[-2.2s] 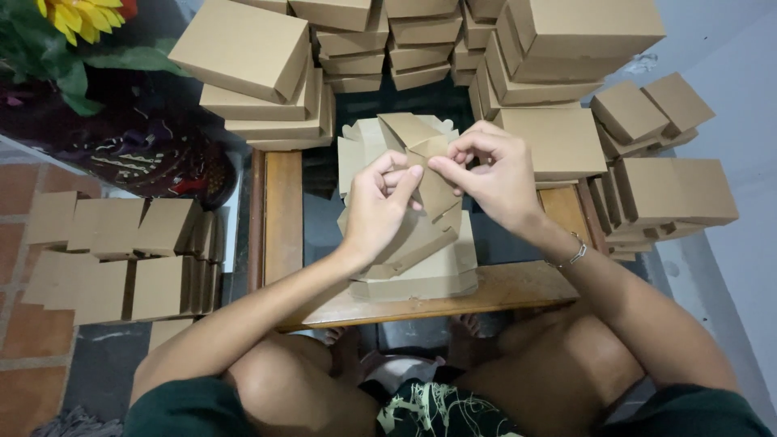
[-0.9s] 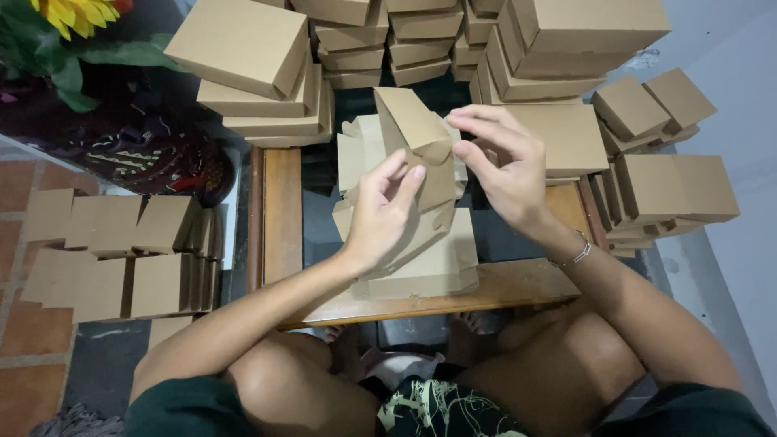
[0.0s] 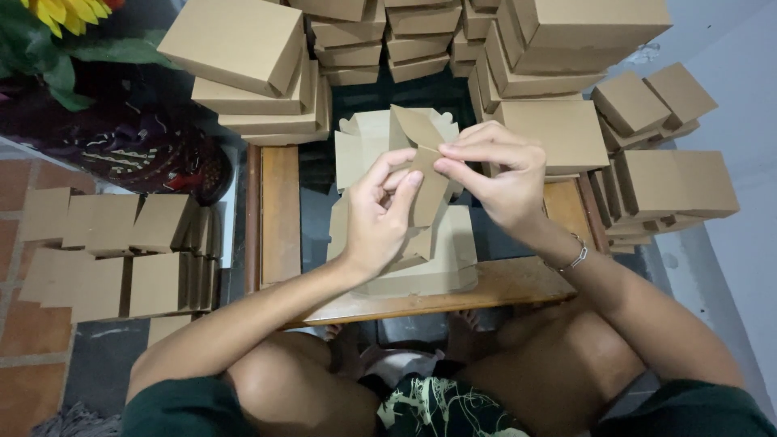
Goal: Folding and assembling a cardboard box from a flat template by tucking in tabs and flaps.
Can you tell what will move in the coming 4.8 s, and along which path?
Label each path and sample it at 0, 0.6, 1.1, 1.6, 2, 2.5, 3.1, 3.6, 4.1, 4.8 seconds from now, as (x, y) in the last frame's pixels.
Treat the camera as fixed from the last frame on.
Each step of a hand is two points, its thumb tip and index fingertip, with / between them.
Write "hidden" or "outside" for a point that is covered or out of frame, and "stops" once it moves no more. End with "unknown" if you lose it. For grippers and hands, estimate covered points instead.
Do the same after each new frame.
brown cardboard clamshell box: (421, 192) (426, 201) (421, 190) (405, 192) (406, 197) (389, 193) (399, 163) (379, 199) (383, 193) (402, 157)
left hand: (411, 175)/(418, 153) (425, 182)/(441, 173) (409, 174)/(420, 167) (463, 247)/(484, 246) (471, 253)/(488, 248) (475, 252)/(482, 240) (445, 187)/(446, 182) (359, 124)/(376, 152) (356, 120)/(376, 140) (404, 162)/(400, 139)
right hand: (435, 162)/(440, 148) (428, 166)/(430, 156) (447, 167)/(449, 158) (488, 120)/(465, 101) (476, 124)/(463, 126) (455, 151)/(459, 113) (470, 141)/(450, 121) (412, 219)/(404, 190) (413, 228)/(407, 201) (438, 197)/(444, 171)

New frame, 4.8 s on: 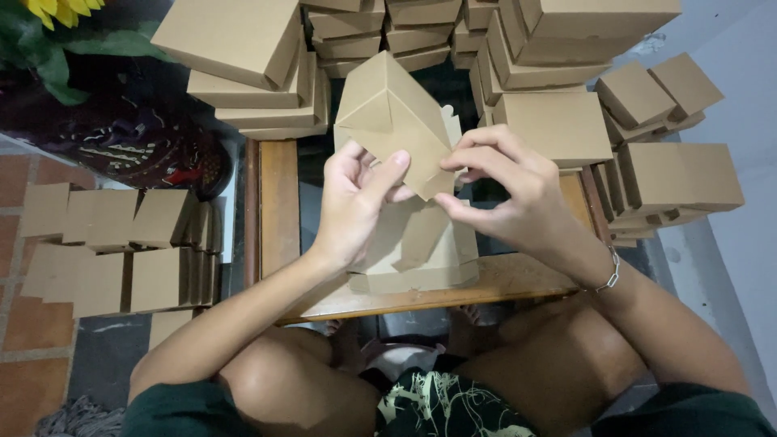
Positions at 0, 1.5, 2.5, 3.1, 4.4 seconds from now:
brown cardboard clamshell box: (401, 152) (408, 135) (399, 141) (406, 154) (405, 202)
left hand: (404, 157)/(400, 133) (432, 176)/(433, 150) (434, 170)/(435, 150) (415, 160)/(428, 174) (407, 142)/(409, 158)
right hand: (437, 192)/(444, 165) (451, 167)/(472, 163) (453, 163)/(469, 150) (465, 156)/(460, 128) (441, 196)/(436, 170)

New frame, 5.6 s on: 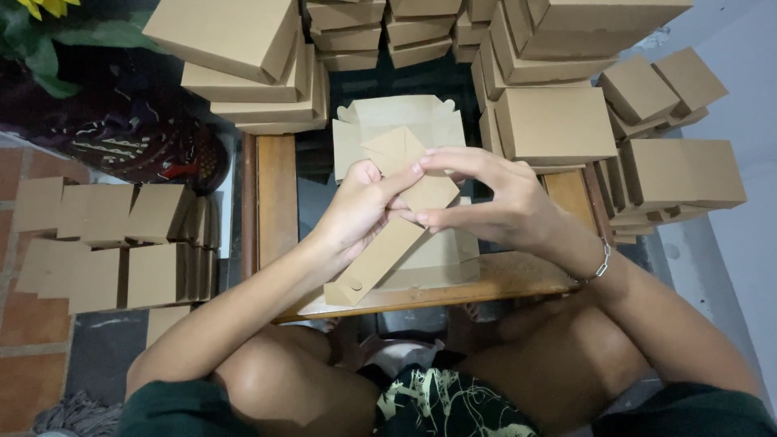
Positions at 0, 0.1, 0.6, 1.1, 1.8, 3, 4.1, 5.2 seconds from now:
brown cardboard clamshell box: (403, 212) (403, 212) (407, 213) (406, 140) (448, 171) (436, 162) (419, 184) (316, 162)
left hand: (422, 168)/(427, 180) (423, 169)/(427, 178) (421, 166)/(423, 177) (448, 196)/(441, 181) (420, 231)/(428, 231) (413, 209)/(418, 200) (432, 185)/(443, 182) (420, 177)/(407, 148)
right hand: (430, 223)/(424, 220) (435, 221)/(428, 217) (448, 194)/(446, 186) (480, 121)/(456, 115) (528, 105)/(466, 98) (507, 118)/(490, 148) (434, 204)/(432, 139) (422, 187)/(430, 144)

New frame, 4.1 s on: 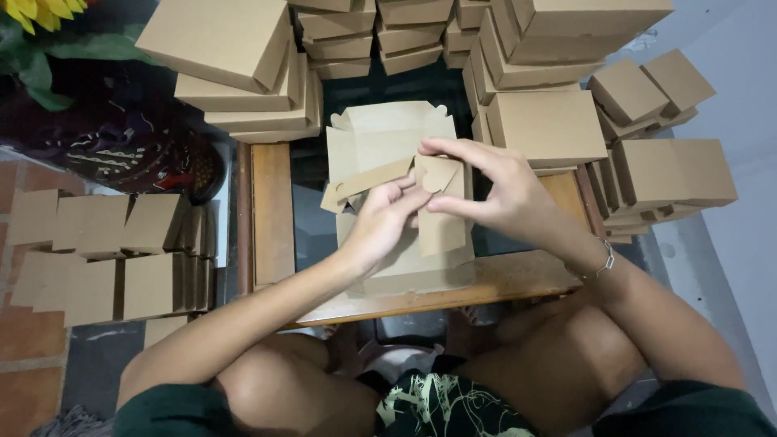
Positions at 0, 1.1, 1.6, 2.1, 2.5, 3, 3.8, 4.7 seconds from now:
brown cardboard clamshell box: (413, 188) (311, 169) (310, 170) (354, 169) (373, 165) (392, 167) (395, 164) (389, 157)
left hand: (426, 190)/(437, 187) (413, 181)/(400, 153) (344, 201)/(343, 187) (411, 177)/(414, 168) (417, 179)/(424, 181) (424, 176)/(418, 171) (426, 169)/(422, 161) (412, 165)/(423, 159)
right hand: (428, 208)/(424, 144) (416, 191)/(423, 149) (414, 197)/(421, 167) (427, 177)/(444, 169) (427, 169)/(442, 164) (431, 164)/(441, 159) (439, 159)/(451, 157) (452, 140)/(443, 131)

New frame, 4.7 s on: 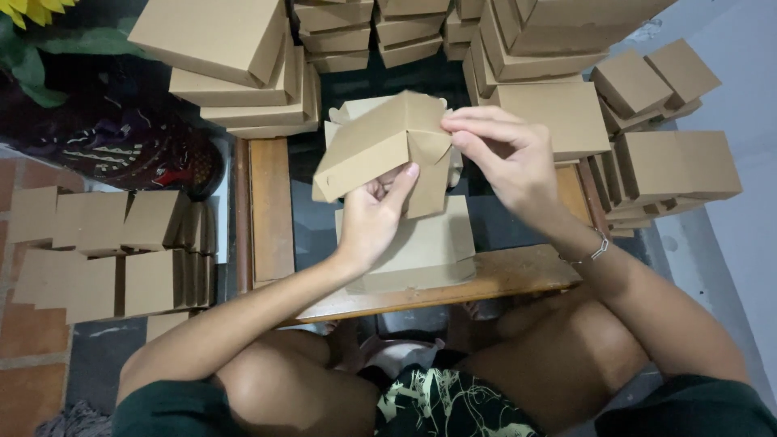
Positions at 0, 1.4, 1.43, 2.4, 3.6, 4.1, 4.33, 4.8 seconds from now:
brown cardboard clamshell box: (388, 152) (393, 167) (393, 167) (390, 166) (357, 166) (356, 163) (368, 143) (387, 132)
left hand: (413, 159)/(424, 154) (420, 172)/(425, 150) (420, 171)/(426, 150) (420, 167)/(430, 154) (411, 189)/(415, 188) (407, 190)/(400, 188) (422, 199)/(411, 175) (427, 175)/(420, 162)
right hand: (453, 134)/(444, 125) (429, 163)/(427, 137) (430, 164)/(428, 137) (439, 159)/(434, 143) (394, 246)/(389, 178) (400, 210)/(402, 175) (423, 176)/(418, 149) (456, 120)/(447, 114)

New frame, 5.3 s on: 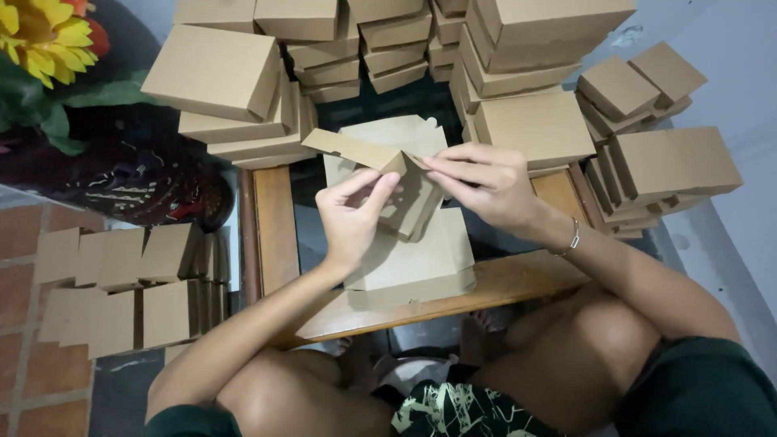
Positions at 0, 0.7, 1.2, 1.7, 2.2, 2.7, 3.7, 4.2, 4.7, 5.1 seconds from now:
brown cardboard clamshell box: (388, 176) (351, 197) (358, 196) (359, 196) (357, 197) (357, 195) (360, 198) (358, 200) stops
left hand: (400, 175)/(399, 182) (403, 192)/(394, 198) (406, 186)/(402, 190) (402, 183)/(400, 186) (392, 188)/(393, 194) (394, 184)/(397, 188) (398, 187)/(400, 188) (400, 192)/(397, 190) (400, 195)/(394, 191) (402, 198)/(397, 197)
right hand: (430, 168)/(422, 163) (411, 196)/(406, 188) (417, 179)/(412, 170) (417, 179)/(414, 171) (416, 179)/(413, 171) (415, 180)/(412, 170) (415, 178)/(414, 174) (409, 186)/(409, 186) (406, 191)/(411, 189) (406, 194)/(409, 196)

